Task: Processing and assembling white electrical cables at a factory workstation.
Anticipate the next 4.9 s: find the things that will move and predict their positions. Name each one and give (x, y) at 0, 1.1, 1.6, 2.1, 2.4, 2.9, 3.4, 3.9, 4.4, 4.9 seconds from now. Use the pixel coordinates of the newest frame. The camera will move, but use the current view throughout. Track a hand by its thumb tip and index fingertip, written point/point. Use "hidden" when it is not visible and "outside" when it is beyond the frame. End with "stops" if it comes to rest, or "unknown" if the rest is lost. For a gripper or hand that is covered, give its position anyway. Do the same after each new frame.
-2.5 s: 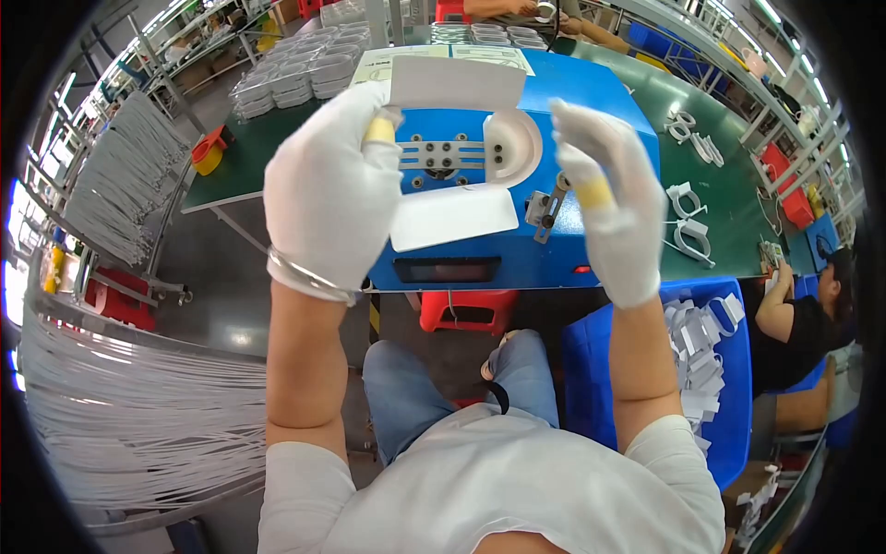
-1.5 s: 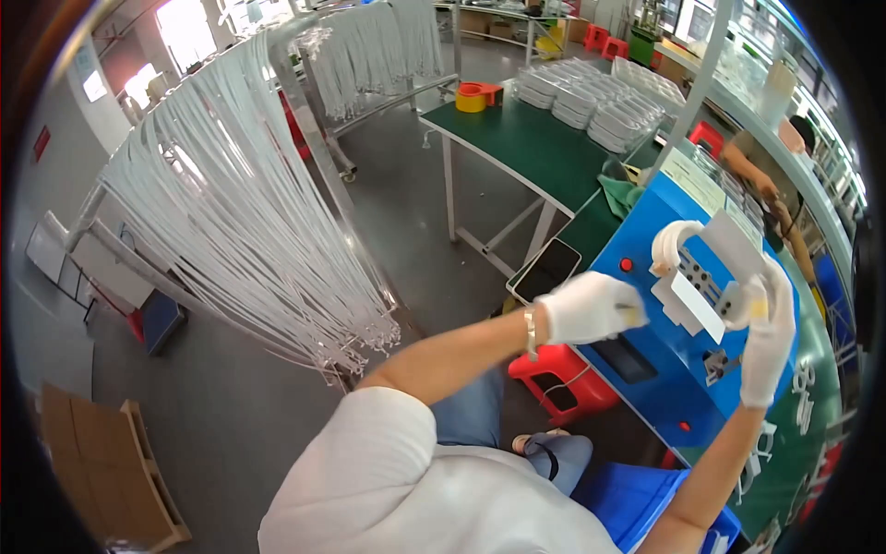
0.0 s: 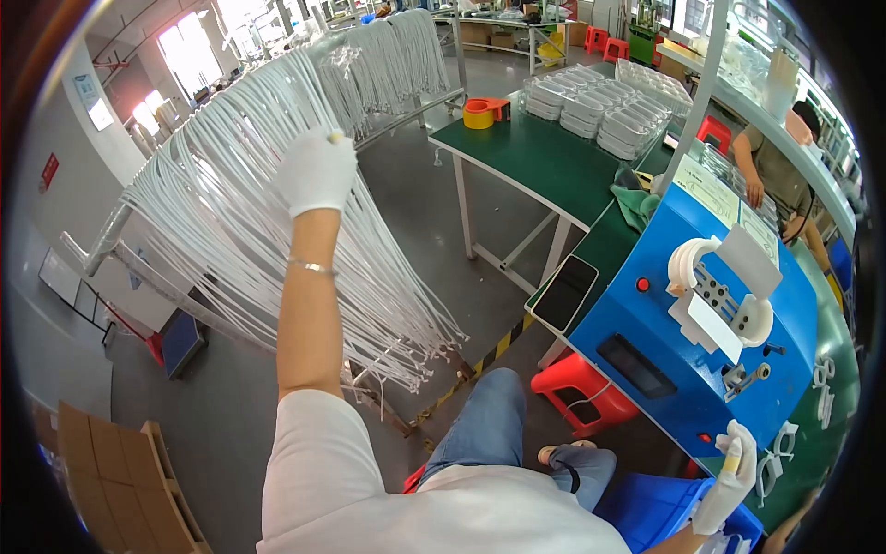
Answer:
white cable: (336, 138) (591, 390) (688, 438) (699, 375) (733, 377) (762, 375) (788, 373) (779, 393) (764, 397) (755, 356)
left hand: (338, 133)/(325, 142) (569, 358)/(577, 357) (659, 377)/(670, 405) (652, 285)/(651, 292) (663, 264)/(659, 265) (660, 268)/(659, 263) (594, 389)/(593, 381) (589, 482)/(603, 471) (571, 491)/(586, 475) (553, 474)/(569, 459)
right hand: (740, 437)/(733, 428) (714, 488)/(704, 455) (760, 469)/(781, 421) (735, 453)/(732, 453) (748, 432)/(746, 432) (789, 421)/(781, 422) (804, 396)/(798, 399) (794, 436)/(785, 448) (775, 442)/(766, 458) (754, 412)/(736, 435)

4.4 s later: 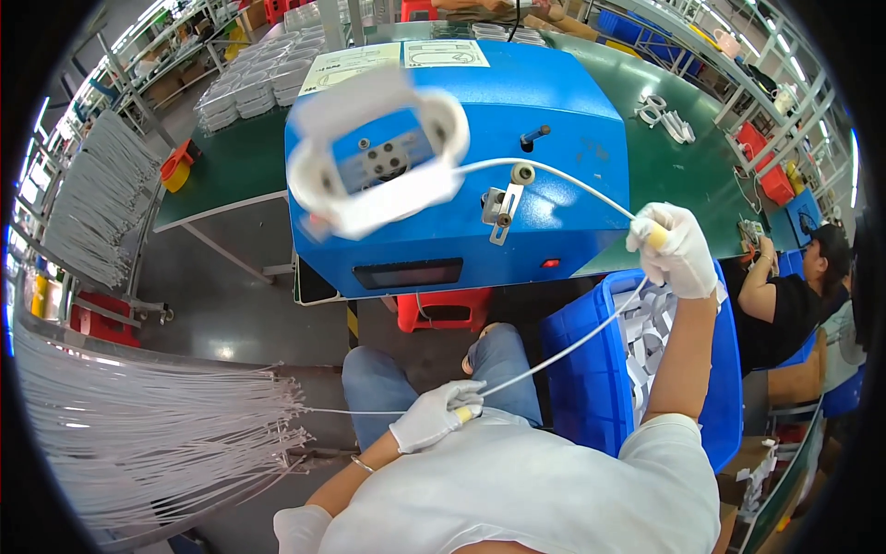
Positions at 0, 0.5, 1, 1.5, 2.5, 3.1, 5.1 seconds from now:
white cardboard cable sleeve: (399, 198) (399, 198) (399, 198) (399, 198) (403, 193) (414, 189) hidden
white cable: (581, 186) (529, 160) (475, 169) (470, 138) (476, 133) (405, 101) hidden
left hand: (477, 410)/(481, 382) (451, 407)/(453, 382) (401, 437)/(402, 411) (397, 61)/(421, 64) (346, 122)/(353, 100) (354, 126)/(355, 106) (356, 389)/(313, 222)
right hand: (635, 217)/(639, 237) (562, 221)/(564, 257) (577, 198)/(580, 229) (436, 27)/(416, 18) (396, 70)/(385, 84) (413, 114)/(388, 111) (646, 12)/(647, 7)

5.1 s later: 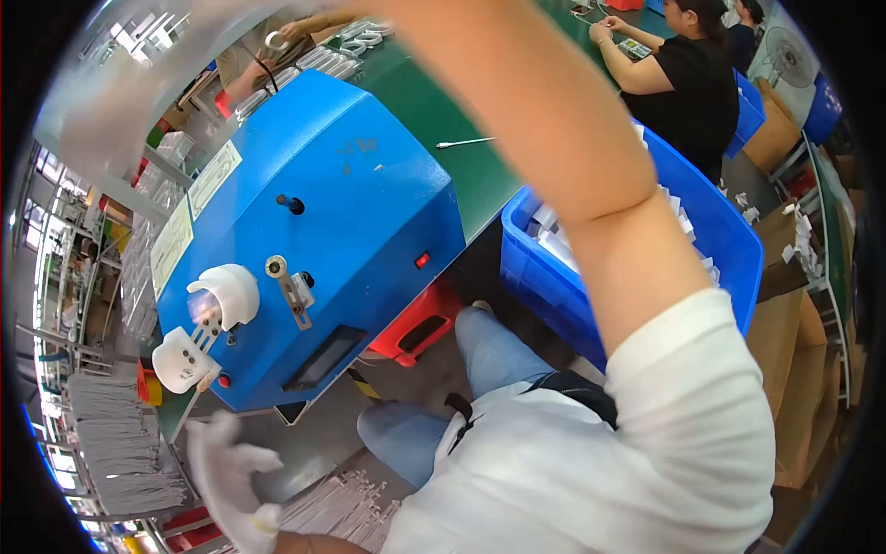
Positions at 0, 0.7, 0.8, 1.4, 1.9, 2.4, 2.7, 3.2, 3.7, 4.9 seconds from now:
white cardboard cable sleeve: hidden hidden hidden (262, 435) (207, 401) (232, 342) (208, 398) stops
white cable: hidden hidden hidden hidden hidden hidden hidden outside (244, 449) (308, 290)
left hand: (272, 516)/(192, 423) (411, 497)/(404, 499) (396, 473)/(393, 477) (227, 374)/(191, 354) (161, 368)/(151, 349) (247, 346)/(253, 333) (189, 508)/(181, 517) outside (383, 432)/(364, 414) (179, 413)/(189, 400)
right hand: outside (571, 203)/(576, 194) (588, 181)/(594, 174) (260, 285)/(206, 286) (214, 280)/(209, 252) (187, 251)/(184, 239) (218, 242)/(209, 223) (225, 347)/(215, 328) (257, 454)/(248, 441) (477, 180)/(480, 188)

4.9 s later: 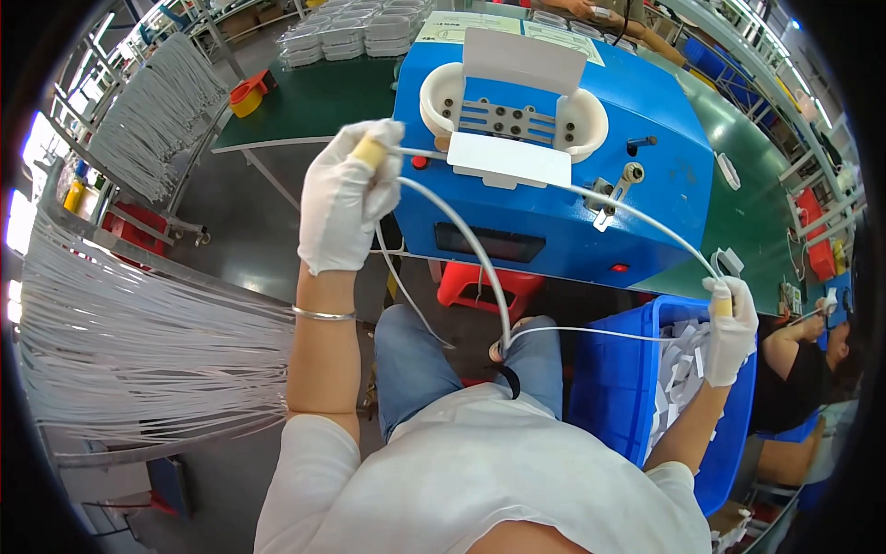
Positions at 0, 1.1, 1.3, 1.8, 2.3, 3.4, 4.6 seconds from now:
white cable: (630, 212) (673, 164) (688, 176) (677, 182) (628, 227) (542, 216) (515, 234)
left hand: (380, 126)/(395, 132) (353, 188)/(332, 150) (384, 238)/(387, 208) (504, 367)/(518, 355) (500, 375)/(508, 360) (521, 354)/(532, 342) (503, 367)/(529, 315)
right hand: (720, 280)/(710, 283) (736, 182)/(731, 188) (752, 206)/(746, 212) (729, 223)/(728, 228) (677, 239)/(677, 254) (583, 290)/(578, 307) (641, 293)/(543, 276)

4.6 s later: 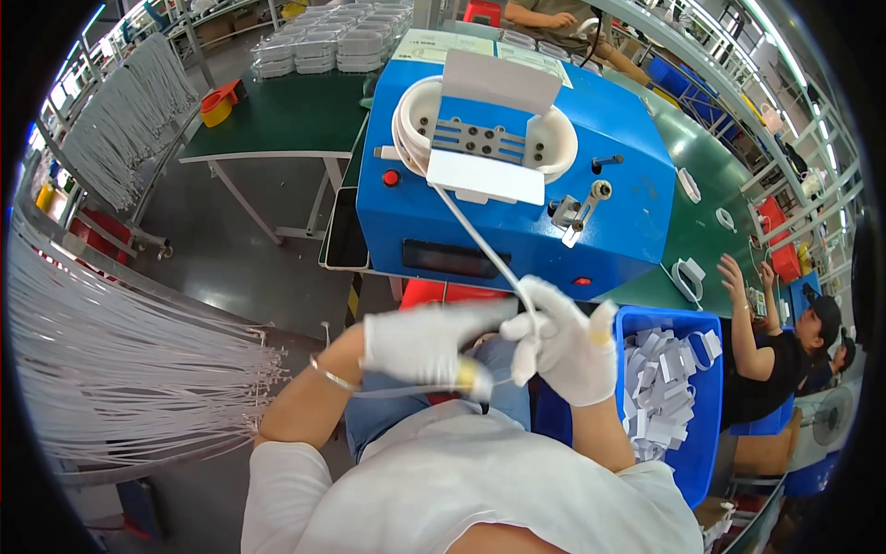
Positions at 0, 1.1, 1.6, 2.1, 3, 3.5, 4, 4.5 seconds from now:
white cable: (487, 249) (483, 252) (674, 260) (547, 251) (625, 172) (651, 187) (654, 216) (623, 218)
left hand: (480, 379)/(502, 328) (488, 405)/(530, 338) (511, 418)/(526, 411) (383, 181)/(416, 184) (412, 325)/(406, 301) (340, 375)/(345, 372) (433, 395)/(440, 382) (494, 407)/(504, 383)
right hand: (610, 302)/(514, 289) (606, 319)/(538, 286) (603, 290)/(524, 274) (584, 313)/(564, 338) (666, 168)/(666, 186) (708, 199)/(699, 209) (717, 270)/(710, 286) (667, 258)/(663, 271)

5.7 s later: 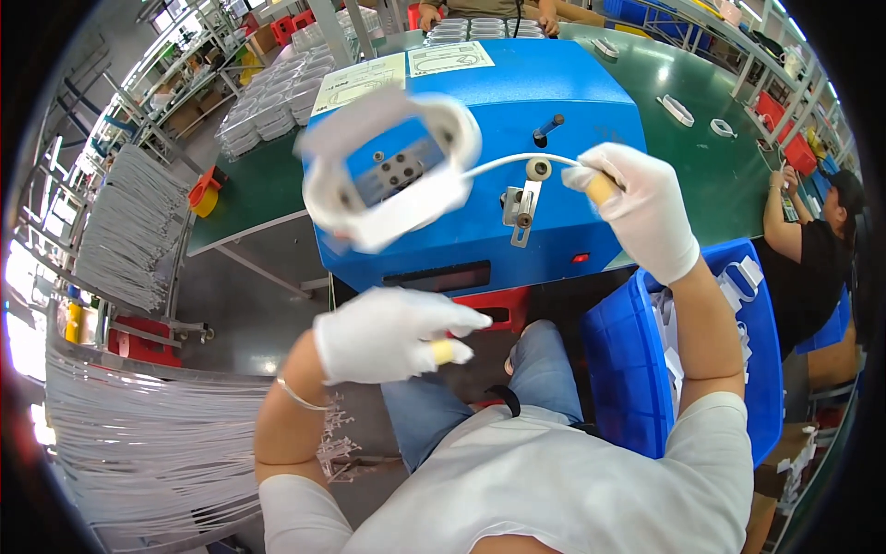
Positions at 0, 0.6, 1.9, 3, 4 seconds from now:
white cable: (491, 165) (490, 174) (455, 163) (434, 124) (383, 139)
left hand: (461, 358)/(480, 322) (332, 234)/(342, 222) (213, 83)/(258, 55) (521, 228)/(532, 223) (403, 213)/(396, 214)
right hand: (588, 174)/(580, 171) (596, 131)/(592, 137) (405, 97)/(411, 86) (572, 284)/(574, 264) (544, 310)/(550, 317)

